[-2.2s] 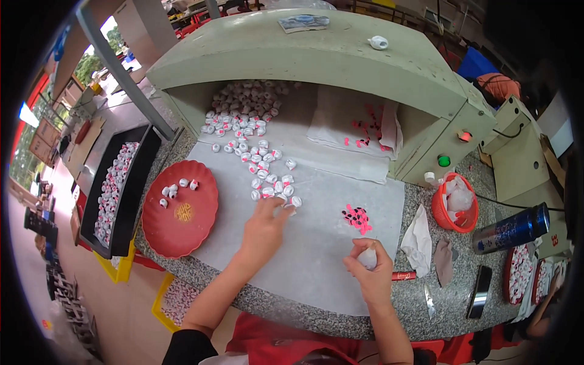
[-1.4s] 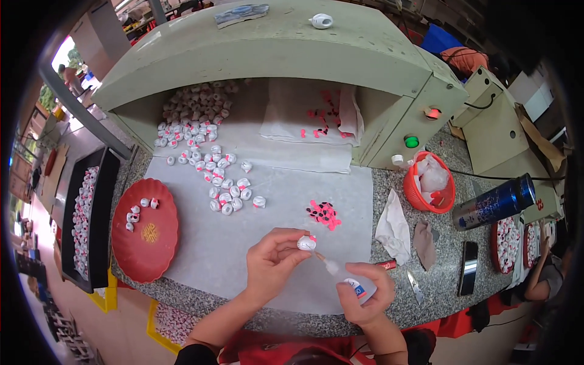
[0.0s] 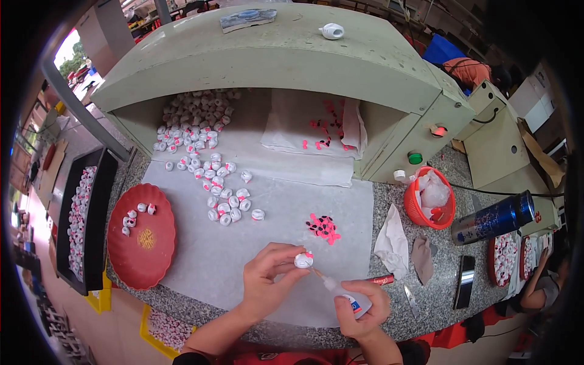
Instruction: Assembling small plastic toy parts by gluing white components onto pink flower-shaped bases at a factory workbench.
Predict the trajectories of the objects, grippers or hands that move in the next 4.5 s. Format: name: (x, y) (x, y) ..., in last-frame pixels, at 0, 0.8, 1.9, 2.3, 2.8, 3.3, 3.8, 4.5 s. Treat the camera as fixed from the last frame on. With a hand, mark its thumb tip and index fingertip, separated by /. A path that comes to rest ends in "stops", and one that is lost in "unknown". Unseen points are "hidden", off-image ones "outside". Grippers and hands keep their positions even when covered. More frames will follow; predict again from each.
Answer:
small glue bottle: (349, 300) (347, 299) (350, 296) (351, 293) (341, 243) (348, 255) (351, 275) (347, 276)
white plastic toy part: (304, 260) (304, 258) (301, 257) (302, 256) (282, 237) (295, 248) (310, 259) (315, 266)
small pink and black piece: hidden hidden hidden hidden hidden (331, 255) (316, 269) (319, 268)
left hand: (304, 270)/(302, 249) (301, 268)/(302, 248) (299, 268)/(298, 245) (298, 267)/(299, 243) (283, 249)/(280, 226) unknown
right hand: (336, 296)/(347, 284) (334, 297)/(342, 285) (339, 294)/(347, 282) (340, 289)/(347, 277) (335, 241)/(339, 232) (337, 255)/(340, 248) (321, 276)/(324, 267) (319, 273)/(323, 263)

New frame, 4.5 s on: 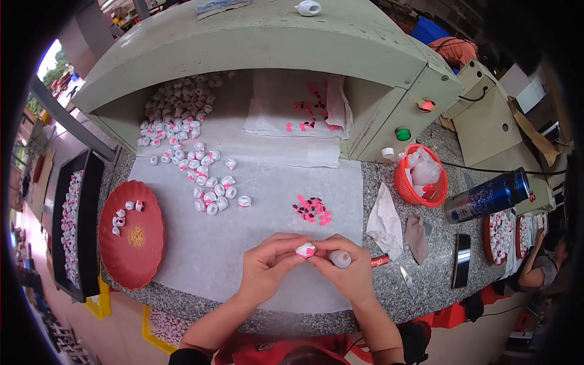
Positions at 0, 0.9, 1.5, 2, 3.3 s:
small glue bottle: (340, 258) (338, 260) (344, 258) (342, 255) (335, 241)
white plastic toy part: (306, 250) (306, 251) (310, 255) (309, 253) (132, 224)
white plastic toy part: (245, 201) (245, 201) (245, 201) (245, 201) (270, 221)
left hand: (300, 259)/(304, 240) (301, 259)/(305, 243) (306, 263)/(308, 244) (305, 260)/(306, 243) (271, 226)/(275, 211)
right hand: (311, 257)/(314, 246) (313, 259)/(314, 246) (315, 260)/(315, 246) (314, 257)/(314, 244) (327, 249)/(339, 225)

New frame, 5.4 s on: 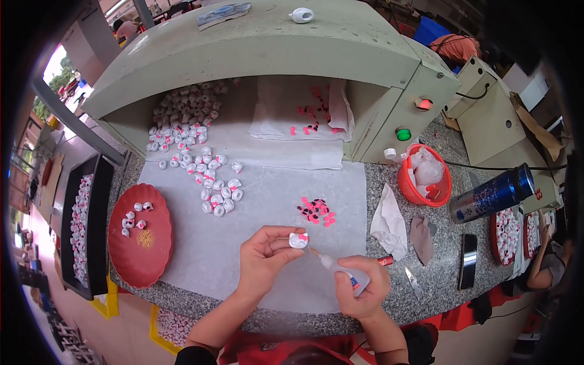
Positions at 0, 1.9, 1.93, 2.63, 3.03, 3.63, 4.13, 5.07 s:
small glue bottle: (349, 276) (345, 256) (346, 256) (347, 260) (344, 261) (346, 263) (346, 262) (346, 257)
white plastic toy part: (298, 240) (313, 251) stops
left hand: (298, 251)/(293, 231) (308, 256)/(315, 240) (308, 257)/(316, 241) (307, 261)/(313, 241) (309, 261)/(312, 244) (310, 258)/(310, 245) (309, 261)/(313, 245) (307, 259)/(314, 239)
right hand: (337, 273)/(344, 260) (321, 261)/(328, 253) (322, 261)/(329, 253) (320, 260)/(323, 248) (321, 258)/(321, 245) (321, 258)/(325, 252) stops

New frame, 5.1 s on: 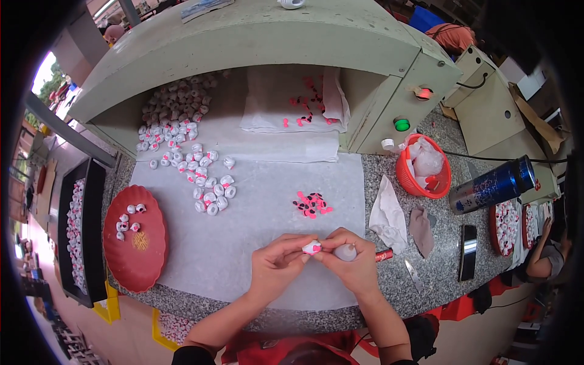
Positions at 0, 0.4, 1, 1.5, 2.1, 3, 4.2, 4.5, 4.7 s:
small glue bottle: (345, 253) (344, 251) (346, 249) (353, 242) (338, 243) (358, 260) (341, 277) (343, 275) (346, 273)
white plastic toy part: (312, 247) (311, 242) (312, 248) (234, 213) (133, 217) stops
white plastic toy part: (223, 203) (223, 203) (223, 203) (223, 203) (227, 182) (299, 234) stops
left hand: (305, 256)/(310, 236) (304, 253)/(306, 231) (310, 258)/(311, 241) (231, 224)/(228, 211) (242, 195)/(241, 190) (302, 241)/(302, 221) (295, 248)/(294, 230) stops
right hand: (317, 253)/(321, 245) (316, 251)/(319, 236) (318, 253)/(315, 242) (326, 242)/(329, 236) (320, 238)/(324, 219) (349, 257)/(362, 237) (326, 273)/(334, 258) (331, 272)/(336, 261) (331, 271)/(338, 257)

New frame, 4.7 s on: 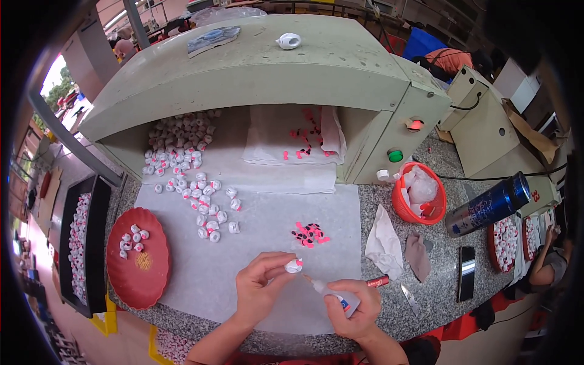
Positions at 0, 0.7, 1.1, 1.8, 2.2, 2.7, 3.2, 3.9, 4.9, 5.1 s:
small glue bottle: (340, 299) (342, 301) (342, 301) (336, 254) (311, 244) (340, 275) (337, 274) (331, 277) (339, 280) (337, 279)
white plastic toy part: (294, 266) (292, 266) (291, 266) (278, 252) (264, 240) (298, 261) (304, 264) (301, 267) (305, 278) (305, 278)
right hand: (326, 297)/(333, 285) (329, 298)/(334, 287) (331, 296)/(335, 286) (330, 257)/(329, 252) (309, 247)/(313, 238) (313, 271)/(315, 267) (308, 271)/(312, 267) (307, 274)/(311, 266) (311, 283)/(312, 273) (309, 282)/(309, 273)

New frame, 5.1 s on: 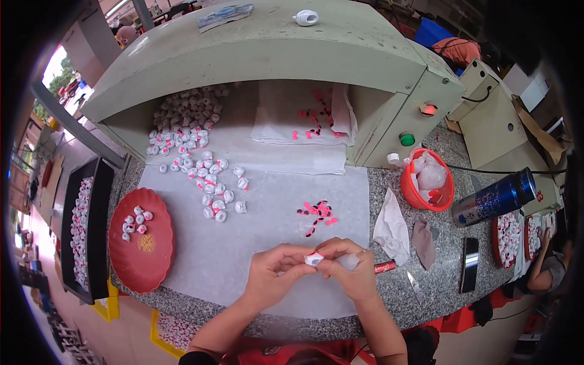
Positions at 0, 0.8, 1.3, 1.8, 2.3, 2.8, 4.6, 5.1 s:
small glue bottle: (348, 261) (332, 252) (340, 246) (342, 240) (356, 258) (340, 279) (344, 278) (345, 241)
white plastic toy part: (314, 259) (284, 247) (138, 214) (146, 208) stops
white plastic toy part: (241, 207) (241, 207) (241, 207) (254, 209) (288, 238) (292, 242) (292, 242) (279, 232)
left hand: (310, 267)/(311, 251) (294, 255)/(292, 243) (156, 227)/(149, 211) (265, 215)/(266, 206) (295, 249)/(293, 227) (295, 253)/(291, 230) (292, 254)/(291, 230) (283, 244)/(280, 221)
right hand: (319, 262)/(319, 253) (308, 252)/(306, 251) (320, 249)/(326, 234) (325, 250)/(350, 220) (348, 257)/(356, 239) (331, 281)/(338, 265) (332, 277)/(341, 263) (337, 249)/(339, 240)

